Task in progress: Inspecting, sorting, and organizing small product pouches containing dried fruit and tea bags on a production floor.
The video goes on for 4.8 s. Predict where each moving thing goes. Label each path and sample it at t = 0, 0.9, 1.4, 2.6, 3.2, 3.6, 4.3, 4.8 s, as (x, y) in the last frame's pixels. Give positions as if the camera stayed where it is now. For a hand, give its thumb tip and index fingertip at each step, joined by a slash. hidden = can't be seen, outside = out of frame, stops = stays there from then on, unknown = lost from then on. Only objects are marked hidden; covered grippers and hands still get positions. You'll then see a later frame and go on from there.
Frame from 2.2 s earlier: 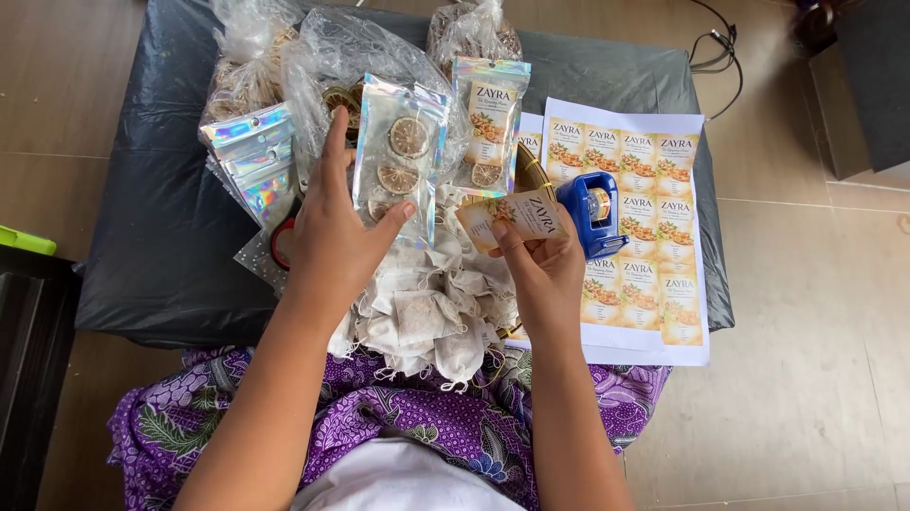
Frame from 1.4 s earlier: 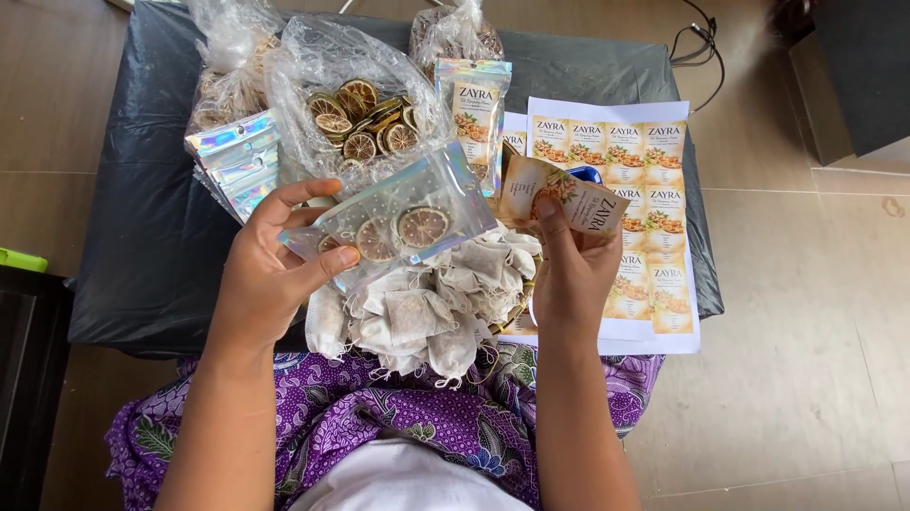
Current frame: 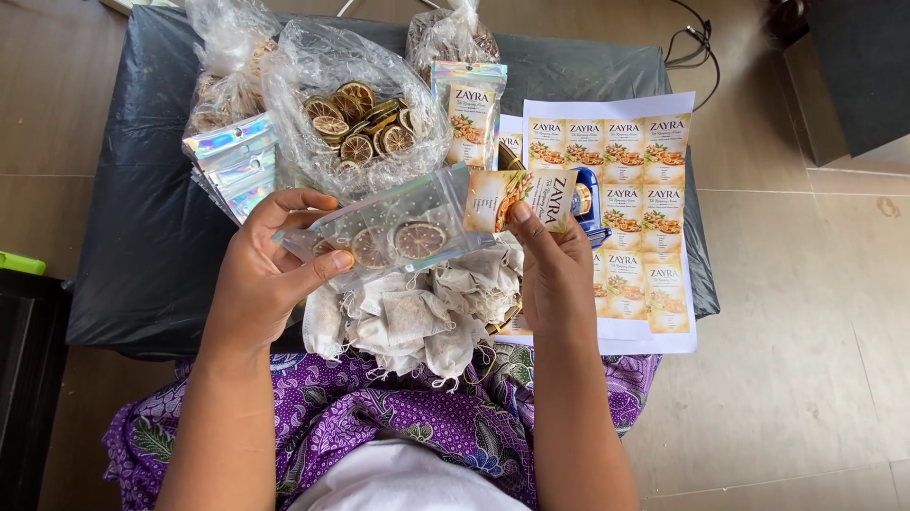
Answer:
holographic zip pouch with dried citrus slices: (387, 234) (389, 241) (397, 241) (406, 242) (416, 247) (426, 247) (438, 248) (443, 247)
ZAYRA label card: (520, 200) (504, 228) (500, 234) (487, 244) (489, 248) (464, 247) stops
left hand: (350, 257)/(325, 203) (364, 262)/(338, 211) (354, 236)/(333, 192) (360, 229)/(341, 193) (375, 238)/(358, 204) (385, 239)/(367, 204) (386, 243)/(392, 202) (400, 256)/(393, 207)
right hand: (518, 212)/(523, 197) (479, 245)/(499, 237) (509, 244)/(491, 247) (536, 237)/(512, 245) (484, 255)/(502, 255) (496, 258)/(508, 260) (494, 269)/(514, 257) (494, 265)/(521, 247)

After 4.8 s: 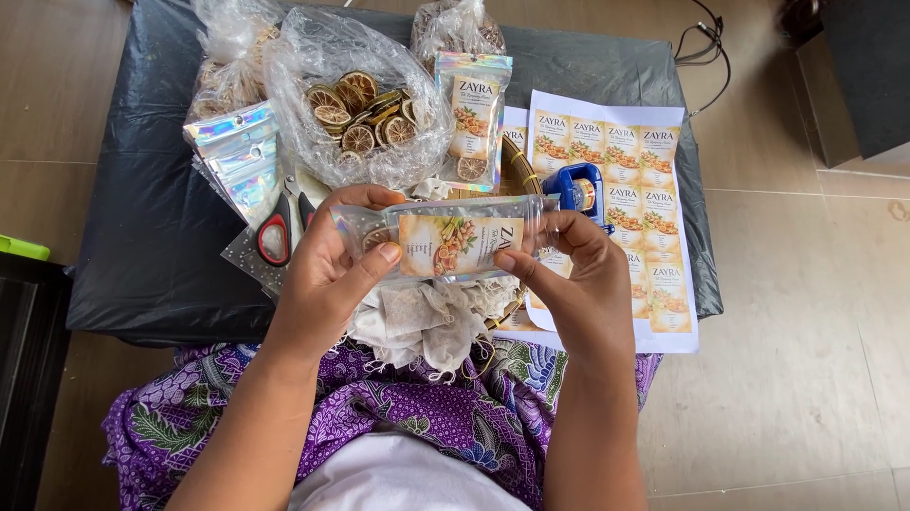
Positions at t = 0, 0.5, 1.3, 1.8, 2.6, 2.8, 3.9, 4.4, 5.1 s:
holographic zip pouch with dried citrus slices: (444, 238) (442, 240) (454, 240) (455, 240) (457, 239) (456, 236) (466, 214) (436, 190) (441, 104)
ZAYRA label card: (461, 244) (459, 245) (466, 246) (456, 249) (444, 249) (442, 248) (462, 233) (434, 211) (438, 131)
left hand: (400, 246)/(393, 197) (390, 239)/(394, 194) (401, 240)/(410, 197) (396, 235)/(399, 198) (410, 254)/(402, 200) (413, 255)/(399, 206) (421, 259)/(416, 206) (437, 150)/(435, 158) (441, 74)/(448, 55)
right hand: (495, 258)/(523, 241) (490, 254)/(503, 250) (501, 256)/(511, 245) (507, 253)/(515, 243) (511, 251)/(512, 241) (511, 251)/(521, 233) (531, 198)/(574, 158) (451, 140)/(473, 98) (472, 55)/(464, 46)

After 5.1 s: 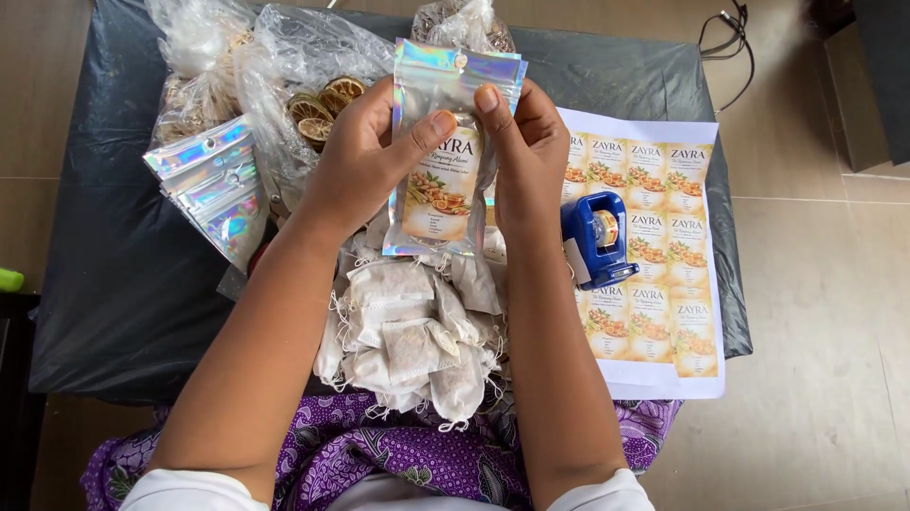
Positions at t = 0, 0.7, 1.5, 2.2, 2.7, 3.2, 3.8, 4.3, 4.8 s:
holographic zip pouch with dried citrus slices: (446, 150) (452, 165) (451, 178) (454, 175) (449, 186) (449, 190) (444, 192) stops
ZAYRA label card: (442, 182) (444, 197) (443, 202) (445, 202) (442, 210) (445, 213) (442, 216) stops
left hand: (446, 119)/(454, 90) (450, 115)/(458, 102) (451, 119)/(457, 117) (433, 110)/(400, 131) (446, 125)/(443, 124) (449, 130)/(442, 127) (436, 136)/(443, 131) (448, 138)/(452, 139) (440, 136)/(439, 135)
right hand: (485, 95)/(474, 79) (488, 130)/(496, 135) (485, 135)/(489, 127) (494, 134)/(494, 119) (485, 139)/(483, 117) (485, 139)/(483, 120) (462, 131)/(470, 133) (463, 140)/(473, 140) (481, 129)/(481, 151)

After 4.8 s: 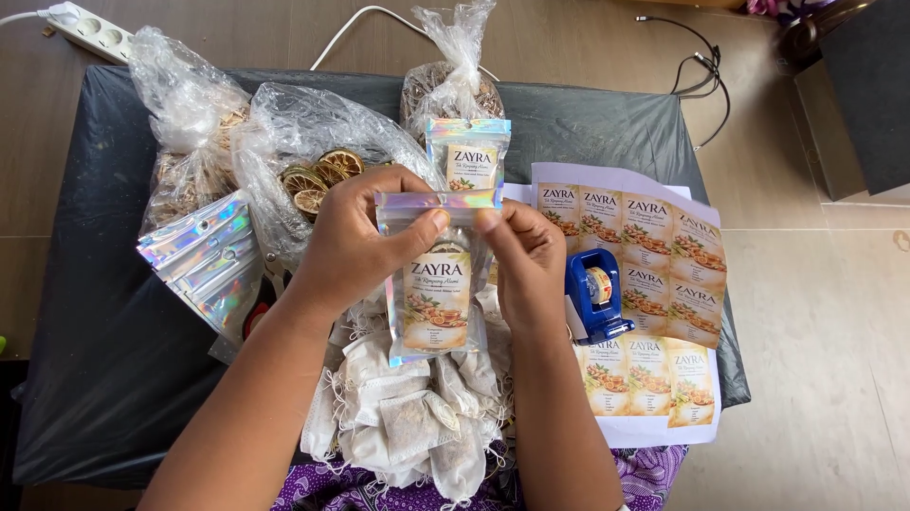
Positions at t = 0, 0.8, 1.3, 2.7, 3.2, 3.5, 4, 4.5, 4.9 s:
holographic zip pouch with dried citrus slices: (438, 275) (455, 267) (446, 276) (453, 266) (458, 279) (463, 280) (459, 262) (444, 269) (444, 273)
ZAYRA label card: (437, 301) (450, 291) (442, 301) (447, 296) (453, 307) (456, 309) (452, 287) (439, 297) (439, 299)
left hand: (437, 221)/(436, 219) (431, 209)/(420, 218) (449, 222)/(444, 222) (434, 212)/(430, 214) (437, 224)/(426, 229) (443, 229)/(432, 234) (430, 193)/(429, 216) (441, 207)/(435, 211) (437, 204)/(415, 220)
right hand: (477, 211)/(477, 230) (474, 208)/(484, 215) (463, 222)/(472, 219) (476, 213)/(485, 221) (458, 232)/(474, 220) (463, 228)/(477, 221) (504, 209)/(490, 206) (491, 219)/(476, 217) (486, 221)/(472, 220)

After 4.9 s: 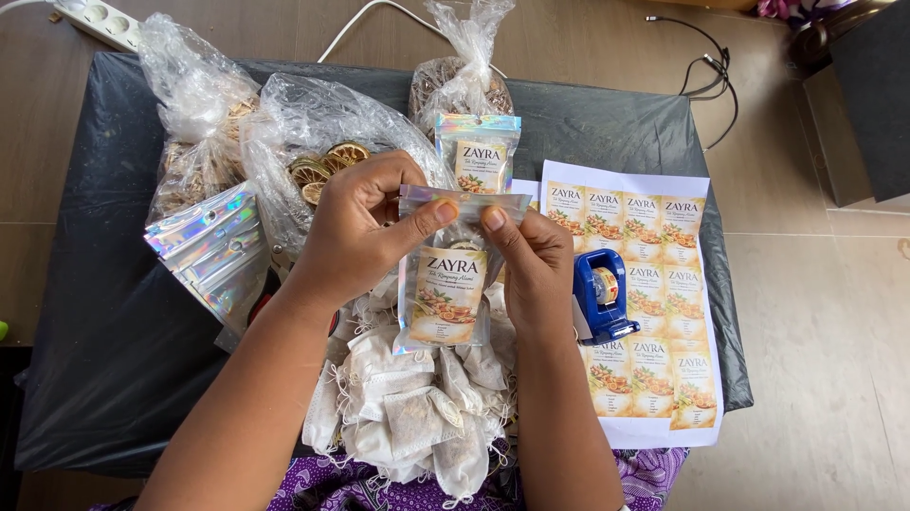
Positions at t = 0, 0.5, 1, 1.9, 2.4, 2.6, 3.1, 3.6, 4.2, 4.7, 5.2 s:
holographic zip pouch with dried citrus slices: (452, 270) (455, 266) (452, 276) (466, 284) (467, 287) (466, 284) (462, 279) (454, 283) (464, 271) (462, 262) (454, 279)
ZAYRA label card: (446, 295) (446, 295) (448, 304) (464, 309) (466, 311) (466, 311) (458, 304) (452, 307) (458, 298) (455, 290) (455, 303)
left hand: (449, 199)/(426, 216) (430, 176)/(418, 224) (460, 209)/(450, 213) (469, 224)/(443, 236) (473, 227)/(445, 241) (473, 226)/(445, 240) (460, 210)/(433, 230) (465, 218)/(451, 224) (449, 221)/(434, 227) (443, 192)/(418, 221) (459, 216)/(451, 220)
right hand: (495, 218)/(481, 217) (518, 219)/(484, 211) (482, 218)/(463, 218) (474, 230)/(483, 227) (478, 226)/(481, 226) (487, 220)/(481, 228) (503, 215)/(483, 223) (491, 221)/(502, 235) (508, 212)/(515, 228) (524, 207)/(513, 225) (493, 208)/(491, 219)

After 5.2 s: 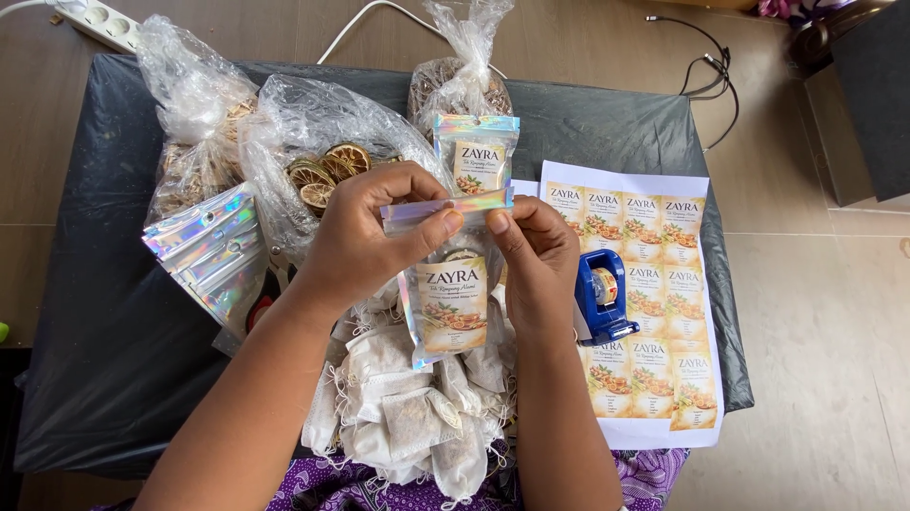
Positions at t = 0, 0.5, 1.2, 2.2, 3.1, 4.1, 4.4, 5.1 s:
holographic zip pouch with dried citrus slices: (451, 280) (491, 250) (447, 163) (484, 200) (482, 206) (474, 160) (494, 155) (493, 175)
ZAYRA label card: (452, 304) (477, 273) (445, 205) (464, 233) (465, 240) (464, 201) (480, 195) (477, 212)
left hand: (455, 217)/(447, 221) (487, 278)/(484, 215) (439, 182)/(437, 158) (444, 195)/(445, 173) (460, 204)/(458, 196) (426, 173)/(418, 176) (448, 195)/(440, 174) (445, 208)/(438, 190)
right hand: (490, 209)/(488, 219) (540, 202)/(541, 213) (486, 213)/(500, 208) (530, 204)/(522, 194) (528, 201)/(524, 197) (512, 201)/(522, 170) (530, 198)/(542, 167) (510, 200)/(509, 171)

